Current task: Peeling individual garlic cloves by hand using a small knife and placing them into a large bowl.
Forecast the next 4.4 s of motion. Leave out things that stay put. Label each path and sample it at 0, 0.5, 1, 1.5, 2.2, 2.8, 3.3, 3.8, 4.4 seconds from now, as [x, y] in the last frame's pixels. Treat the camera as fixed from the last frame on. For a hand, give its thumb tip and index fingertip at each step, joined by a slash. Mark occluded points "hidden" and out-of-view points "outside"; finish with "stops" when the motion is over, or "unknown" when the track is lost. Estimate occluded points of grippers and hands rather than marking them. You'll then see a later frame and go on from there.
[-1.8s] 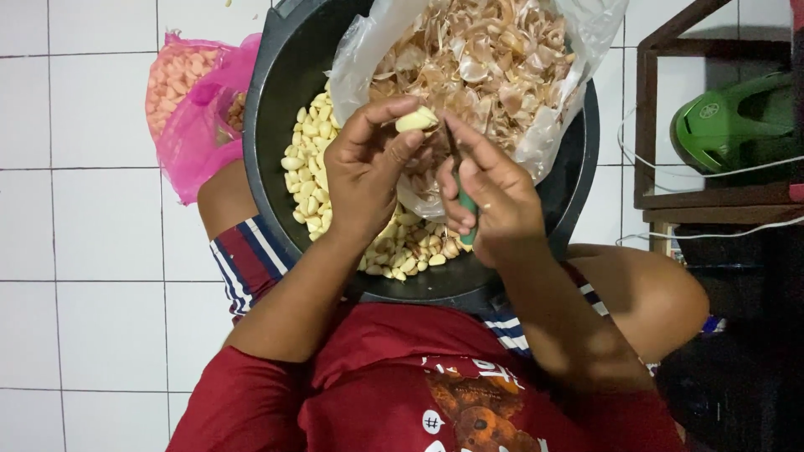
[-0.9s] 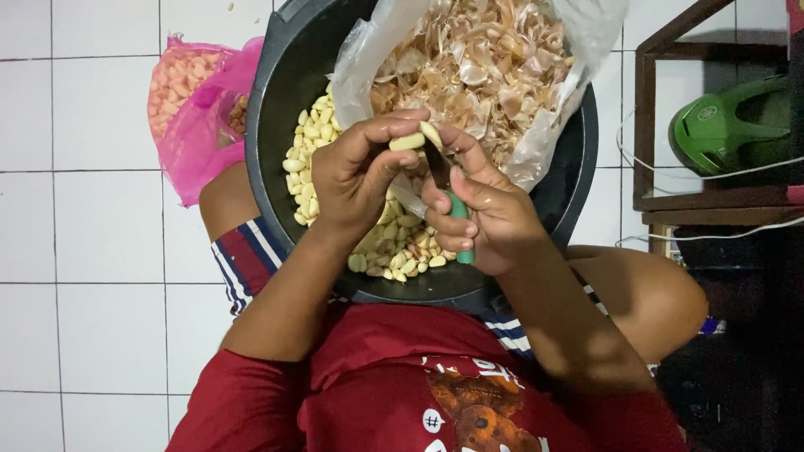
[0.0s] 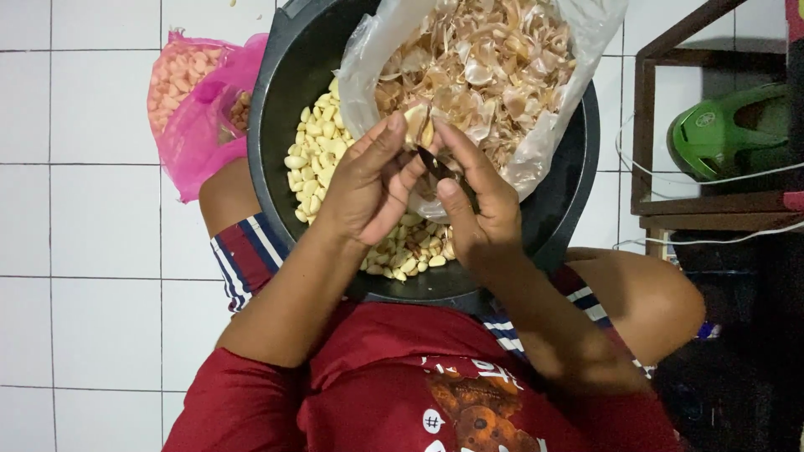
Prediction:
small green-handled knife: [450, 178] [437, 172] [515, 149] [461, 156] [457, 168] [456, 162] [495, 137] [466, 164] [481, 172]
split garlic clove: [418, 126] [424, 125] [427, 136] [423, 131] [415, 138] [415, 144] [415, 150] [425, 137] [406, 164]
left hand: [396, 115]/[417, 119] [409, 127]/[421, 139] [409, 129]/[433, 104] [433, 142]/[427, 118] [427, 151]/[428, 111] [434, 151]/[429, 108] [437, 154]/[433, 125] [439, 145]/[432, 117] [421, 173]/[424, 153]
right hand: [446, 181]/[438, 124] [447, 182]/[434, 139] [521, 136]/[519, 85] [465, 165]/[453, 118] [461, 170]/[451, 115] [461, 167]/[450, 131] [499, 144]/[495, 99] [466, 160]/[456, 114] [484, 148]/[476, 111]

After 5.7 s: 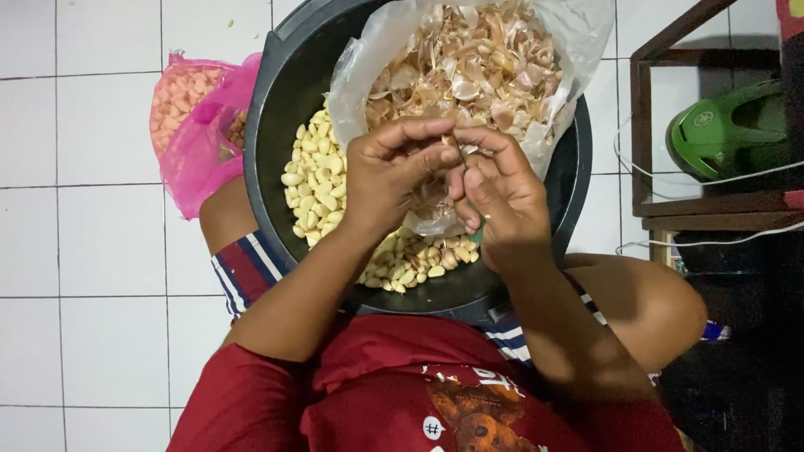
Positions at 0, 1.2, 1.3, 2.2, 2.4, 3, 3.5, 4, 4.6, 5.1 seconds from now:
small green-handled knife: [471, 188] [478, 184] [483, 172] [471, 136] [477, 136] [462, 161] [444, 171] [514, 175] [456, 187] [464, 181]
garlic clove: [448, 141] [430, 135] [421, 122] [391, 144] [380, 226] hidden hidden hidden hidden hidden
garlic clove: hidden hidden hidden hidden hidden hidden hidden hidden [414, 145] [434, 144]
left hand: [458, 147]/[450, 114] [438, 143]/[413, 79] [431, 134]/[409, 73] [406, 147]/[406, 122] [376, 238]/[395, 217] [344, 194]/[372, 156] [324, 209]/[341, 186] [379, 265]/[385, 256] [406, 151]/[417, 127] [424, 135]/[442, 114]
right hand: [473, 169]/[463, 127] [486, 161]/[470, 115] [490, 151]/[482, 105] [472, 145]/[467, 107] [474, 147]/[475, 141] [466, 172]/[457, 132] [444, 183]/[433, 145] [474, 160]/[480, 181] [443, 196]/[439, 139] [446, 188]/[444, 142]

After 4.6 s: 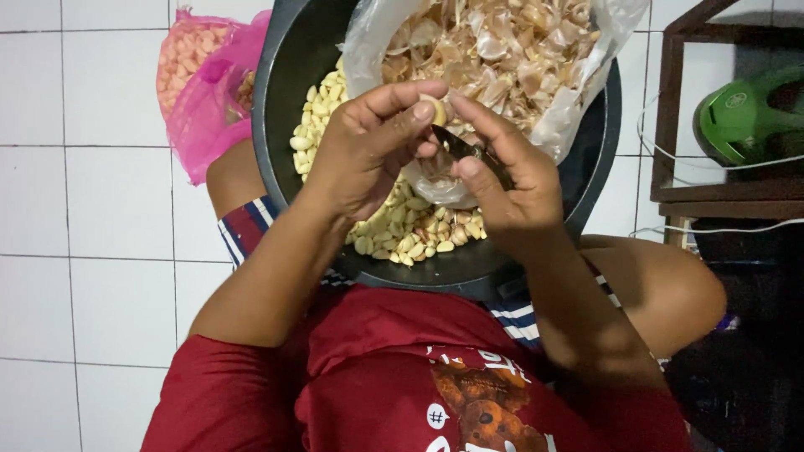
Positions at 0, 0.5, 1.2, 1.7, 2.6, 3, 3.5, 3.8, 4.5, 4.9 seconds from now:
small green-handled knife: [477, 157] [487, 150] [506, 151] [501, 132] [484, 126] [506, 124] [515, 133] [501, 121] [481, 146] [518, 116]
garlic clove: [433, 109] [456, 109] [441, 89] [457, 110] [407, 143] hidden hidden hidden hidden hidden
left hand: [425, 115]/[437, 89] [445, 97]/[465, 76] [453, 98]/[448, 68] [467, 120]/[466, 92] [434, 161]/[435, 98] [377, 258]/[379, 251] [383, 262]/[391, 255] [383, 254]/[386, 258] [432, 112]/[448, 78] [364, 239]/[380, 226]
right hand: [462, 167]/[462, 103] [466, 158]/[468, 105] [518, 132]/[508, 108] [501, 128]/[500, 80] [488, 137]/[484, 98] [485, 128]/[512, 61] [493, 125]/[511, 70] [505, 140]/[492, 80] [481, 163]/[478, 98] [517, 130]/[511, 86]

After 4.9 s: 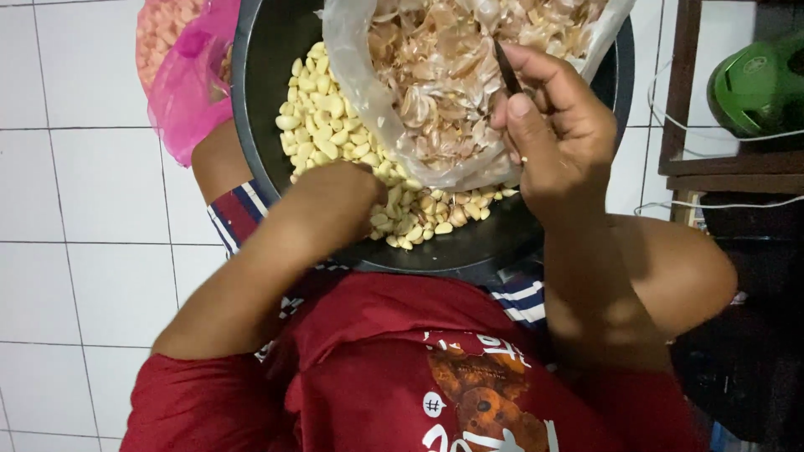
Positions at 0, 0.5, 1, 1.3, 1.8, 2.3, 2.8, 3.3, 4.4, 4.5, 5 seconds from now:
small green-handled knife: [513, 85] [506, 93] [514, 88] [491, 104] [457, 140] [472, 149] [460, 125] [472, 166] [492, 82] [490, 83] [512, 76]
garlic clove: hidden hidden hidden [372, 196] [416, 101] [431, 76] [422, 74] [426, 77] hidden hidden hidden
left hand: [355, 222]/[372, 208] [455, 207]/[448, 206] [380, 220]/[401, 222] [367, 206]/[380, 193] [413, 115]/[385, 2] [443, 97]/[432, 40] [423, 93]/[428, 51] [428, 101]/[424, 54] [423, 212]/[420, 213] [433, 207]/[430, 209] [437, 218]/[442, 206]
right hand: [511, 101]/[505, 52] [499, 111]/[496, 66] [505, 106]/[503, 59] [480, 126]/[479, 67] [445, 158]/[433, 96] [474, 126]/[458, 74] [454, 136]/[462, 55] [461, 129]/[467, 50] [492, 90]/[496, 41] [489, 94]/[502, 29] [501, 95]/[530, 8]

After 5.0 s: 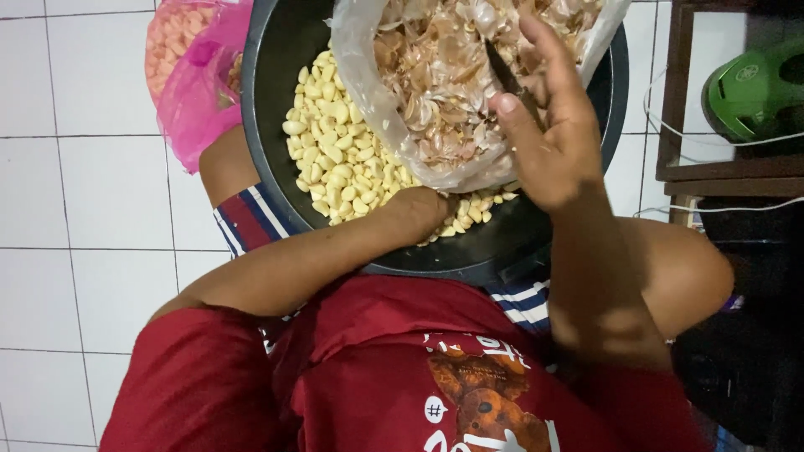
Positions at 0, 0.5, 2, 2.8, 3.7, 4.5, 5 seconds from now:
small green-handled knife: [513, 85] [504, 129] [486, 132] [471, 121] [468, 113] [500, 83] [492, 102]
garlic clove: hidden [435, 177] [445, 109] [427, 85] [430, 82] [347, 114] hidden
left hand: [439, 223]/[444, 211] [446, 195]/[452, 166] [481, 137]/[464, 63] [441, 108]/[422, 58] [431, 106]/[428, 55] [351, 127]/[365, 90] [360, 221]/[353, 223]
right hand: [501, 103]/[529, 20] [501, 130]/[485, 76] [487, 135]/[480, 87] [467, 139]/[459, 84] [469, 129]/[459, 72] [500, 102]/[500, 49] [475, 113]/[497, 40]

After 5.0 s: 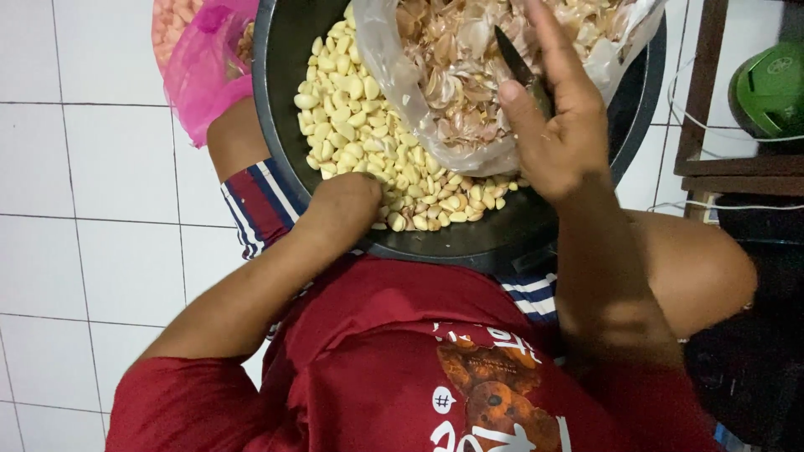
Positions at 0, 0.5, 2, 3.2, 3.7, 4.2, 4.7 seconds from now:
small green-handled knife: [525, 75] [517, 80] [519, 74] [493, 113] [501, 132] [491, 89] [492, 86]
garlic clove: hidden hidden hidden [457, 80] [471, 71] [458, 73] [459, 72]
left hand: [370, 203]/[362, 204] [414, 165]/[430, 138] [376, 214]/[385, 204] [459, 96]/[448, 71] [487, 101]/[484, 43] [466, 79]/outside [475, 81]/outside
right hand: [506, 88]/[537, 6] [504, 96]/[504, 32] [510, 89]/[513, 34] [493, 124]/[482, 64] [510, 113]/[492, 66] [486, 104]/[490, 49] [495, 103]/[491, 48]

